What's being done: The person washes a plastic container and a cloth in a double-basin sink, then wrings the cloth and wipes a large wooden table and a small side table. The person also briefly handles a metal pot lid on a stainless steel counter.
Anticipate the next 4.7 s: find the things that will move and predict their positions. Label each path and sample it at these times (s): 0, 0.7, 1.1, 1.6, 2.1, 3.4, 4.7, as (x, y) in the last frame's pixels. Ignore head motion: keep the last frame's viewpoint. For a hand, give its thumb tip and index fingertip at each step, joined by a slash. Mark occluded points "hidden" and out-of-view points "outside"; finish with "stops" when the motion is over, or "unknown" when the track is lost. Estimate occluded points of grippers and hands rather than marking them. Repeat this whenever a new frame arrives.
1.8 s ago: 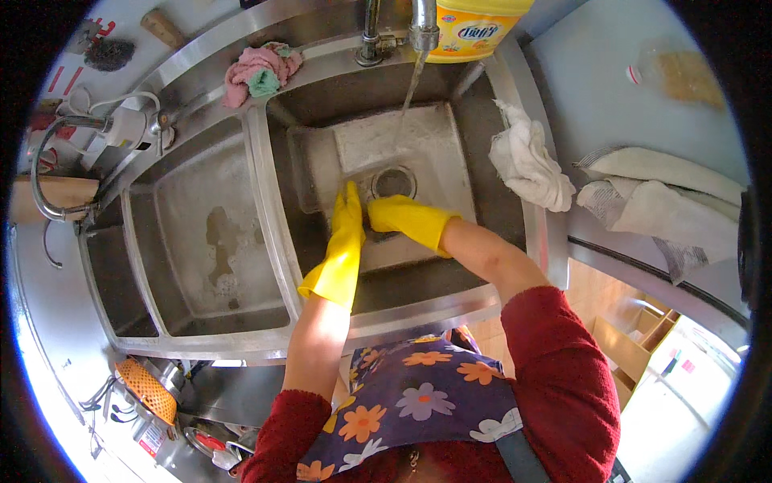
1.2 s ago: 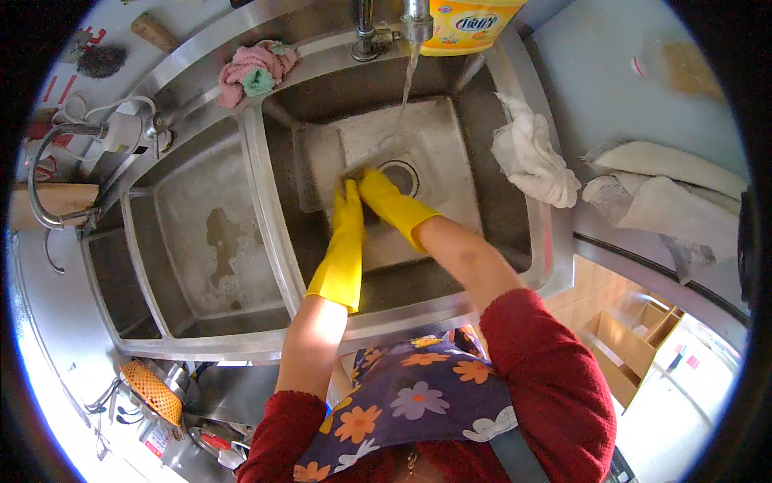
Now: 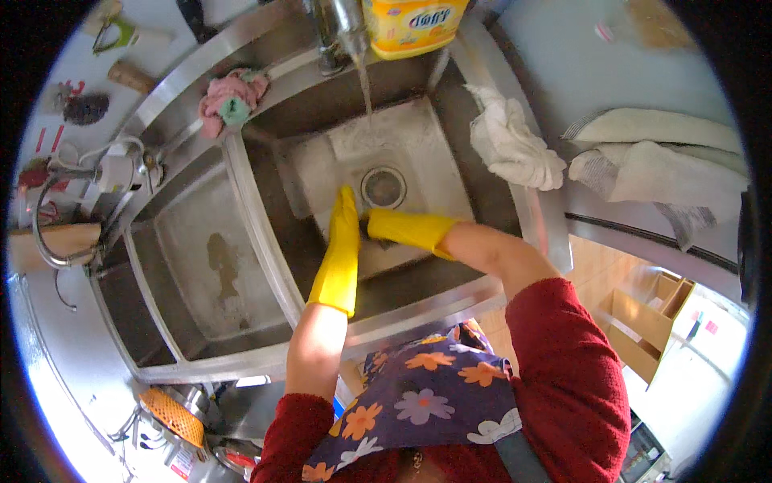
clear plastic container with purple label: (380, 223) (368, 186) (378, 228) (381, 226) (389, 217) (393, 197) (402, 205)
steel wool scrubber: (372, 229) (348, 193) (354, 196) (361, 200) (367, 204) (377, 188) (399, 190)
left hand: (351, 191)/(345, 192) (338, 197)/(343, 197) (349, 198)/(340, 198) (358, 202)/(337, 189) (368, 209)/(365, 193) (362, 213)/(353, 184) (360, 213)/(363, 184)
right hand: (351, 190)/(350, 185) (341, 202)/(340, 197) (376, 225)/(376, 224) (390, 229)/(391, 223) (363, 199)/(366, 198) (369, 195)/(377, 185) (410, 215)/(410, 201)

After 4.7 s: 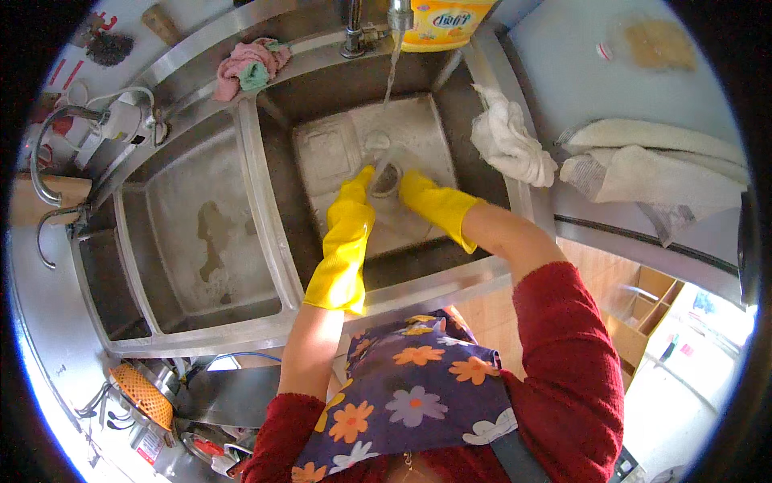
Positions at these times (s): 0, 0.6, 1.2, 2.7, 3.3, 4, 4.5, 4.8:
clear plastic container with purple label: (398, 193) (421, 189) (382, 152) (358, 131) (366, 150) (399, 161) (384, 180) (370, 186)
steel wool scrubber: (392, 184) (383, 177) (374, 184) hidden (411, 157) (392, 109) (365, 153) (390, 134)
left hand: (356, 197)/(362, 169) (390, 189)/(364, 159) (348, 156)/(345, 132) (348, 167)/(360, 121) (339, 144)/(333, 107) (413, 196)/(408, 159) (386, 201)/(373, 163) (401, 213)/(396, 179)
right hand: (400, 209)/(401, 195) (375, 182)/(379, 168) (360, 183)/(355, 165) (352, 160)/(350, 152) (415, 168)/(403, 143) (389, 136)/(384, 111) (370, 164)/(361, 141) (384, 146)/(379, 135)

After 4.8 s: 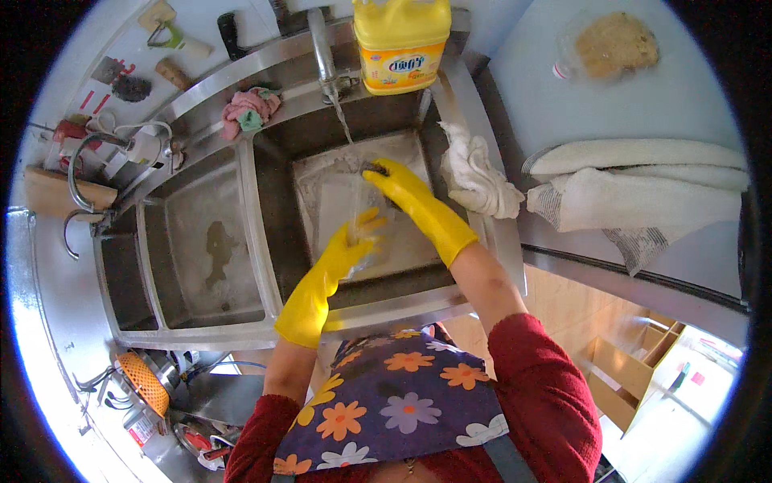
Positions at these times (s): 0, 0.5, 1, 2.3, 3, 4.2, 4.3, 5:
clear plastic container with purple label: (350, 217) (376, 229) (355, 244) (368, 239) (363, 241) (351, 223) stops
steel wool scrubber: (374, 169) (351, 190) (341, 237) (337, 195) (367, 204) hidden hidden hidden
left hand: (376, 242)/(375, 211) (383, 262)/(389, 254) (363, 263)/(373, 252) (372, 277)/(383, 263) (362, 284)/(370, 268) (316, 197)/(337, 202) (312, 200)/(335, 203) (310, 201)/(326, 217)
right hand: (368, 180)/(365, 170) (350, 204)/(348, 194) (330, 237)/(326, 219) (332, 204)/(330, 188) (352, 197)/(353, 198) (367, 194)/(368, 165) (361, 194)/(361, 167) (344, 205)/(344, 178)

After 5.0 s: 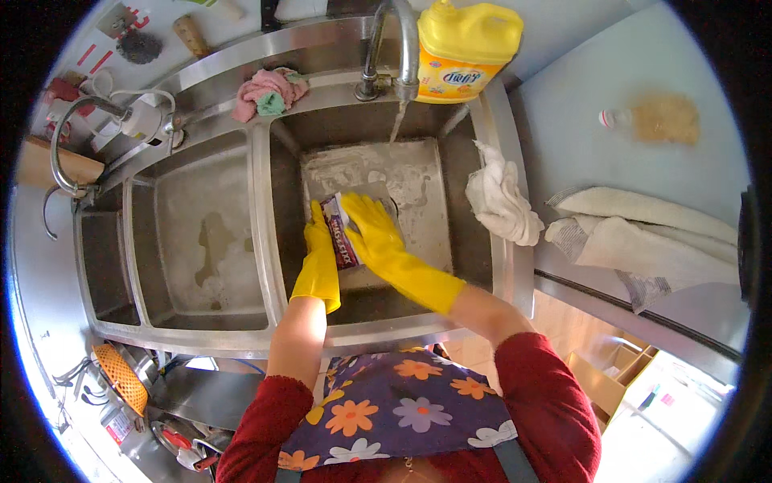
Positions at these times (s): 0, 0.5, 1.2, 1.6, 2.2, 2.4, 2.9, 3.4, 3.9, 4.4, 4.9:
clear plastic container with purple label: (356, 227) (395, 228) (359, 194) (391, 190) (418, 168) stops
clear plastic lid: (326, 184) (326, 184) (325, 191) (345, 197) (335, 199) (336, 198) (331, 209) (331, 200) stops
steel wool scrubber: hidden (441, 187) (434, 222) (429, 240) (326, 187) (328, 184) (333, 179) (337, 174) (319, 209) (347, 220) (354, 177)
left hand: (315, 199)/(328, 216) (391, 202)/(377, 201) (345, 213)/(312, 205) (353, 202)/(334, 206) (330, 209)/(331, 197) (321, 208)/(332, 202) (317, 209)/(347, 200) (329, 213)/(345, 209) (350, 229)/(351, 217) (339, 214)/(344, 209) (340, 216)/(343, 209)
right hand: (357, 210)/(360, 181) (439, 197)/(439, 172) (378, 216)/(374, 190) (420, 205)/(426, 183) (332, 193)/(326, 175) (334, 215)/(324, 198) (342, 208)/(329, 191) (341, 200)/(331, 180) (338, 212)/(320, 201) (358, 222)/(341, 203) (361, 202)/(347, 186)

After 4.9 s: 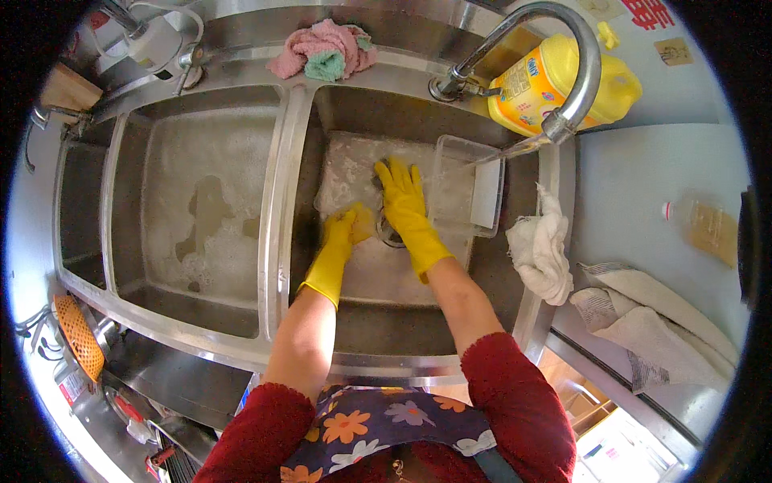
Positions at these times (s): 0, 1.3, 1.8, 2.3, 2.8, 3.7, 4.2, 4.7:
clear plastic lid: (353, 191) (379, 199) (355, 196) (356, 203) (358, 203) (353, 204) (359, 180) (446, 173)
steel wool scrubber: (381, 175) (400, 195) (333, 201) (350, 203) (378, 187) (336, 225) (390, 253) (406, 256)
metal faucet handle: (489, 91) (489, 91) (489, 91) (489, 91) (489, 91) (489, 91) (489, 91) (459, 81)
left hand: (353, 212)/(357, 205) (373, 227)/(379, 189) (358, 210)/(356, 192) (325, 212)/(346, 206) (325, 209)/(345, 204) (319, 212)/(342, 207) (345, 174)/(343, 170) (449, 150)/(434, 138)
right hand: (381, 205)/(372, 183) (406, 173)/(416, 161) (361, 195)/(355, 171) (360, 211)/(349, 187) (373, 216)/(368, 195) (354, 218)/(343, 197) (389, 233)/(386, 210) (447, 84)/(450, 65)

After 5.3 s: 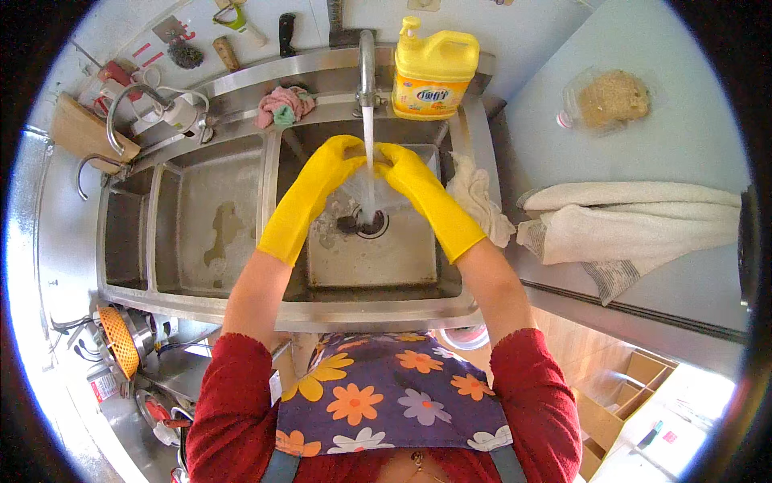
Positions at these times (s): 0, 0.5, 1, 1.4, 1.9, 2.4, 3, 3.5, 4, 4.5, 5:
clear plastic lid: (362, 184) (360, 177) (375, 200) (370, 193) (377, 169) (384, 182) (368, 177) (340, 178) (367, 174) (384, 173) (336, 164)
steel wool scrubber: (351, 222) (363, 226) (326, 119) (352, 98) (339, 104) stops
white dishcloth: (478, 203) (478, 203) (478, 203) (478, 203) (478, 203) (478, 203) (380, 161) (351, 174) (380, 223) (396, 268) (396, 268)
left hand: (363, 160)/(362, 136) (358, 237)/(357, 224) (324, 131)/(318, 113) (348, 108)/(347, 87) (355, 139)/(341, 125) (390, 164)/(399, 155) (364, 169)/(370, 159) (324, 171)/(333, 167) (382, 155)/(378, 150) (375, 164)/(375, 157) (322, 165)/(317, 147)
right hand: (369, 167)/(368, 151) (366, 180)/(368, 175) (388, 198)/(390, 189) (385, 192)/(385, 184) (397, 175)/(395, 162) (409, 220)/(414, 196) (372, 190)/(386, 167) (328, 188)/(337, 174) (386, 204)/(385, 198) (391, 191)/(405, 168) (359, 176)/(355, 163)

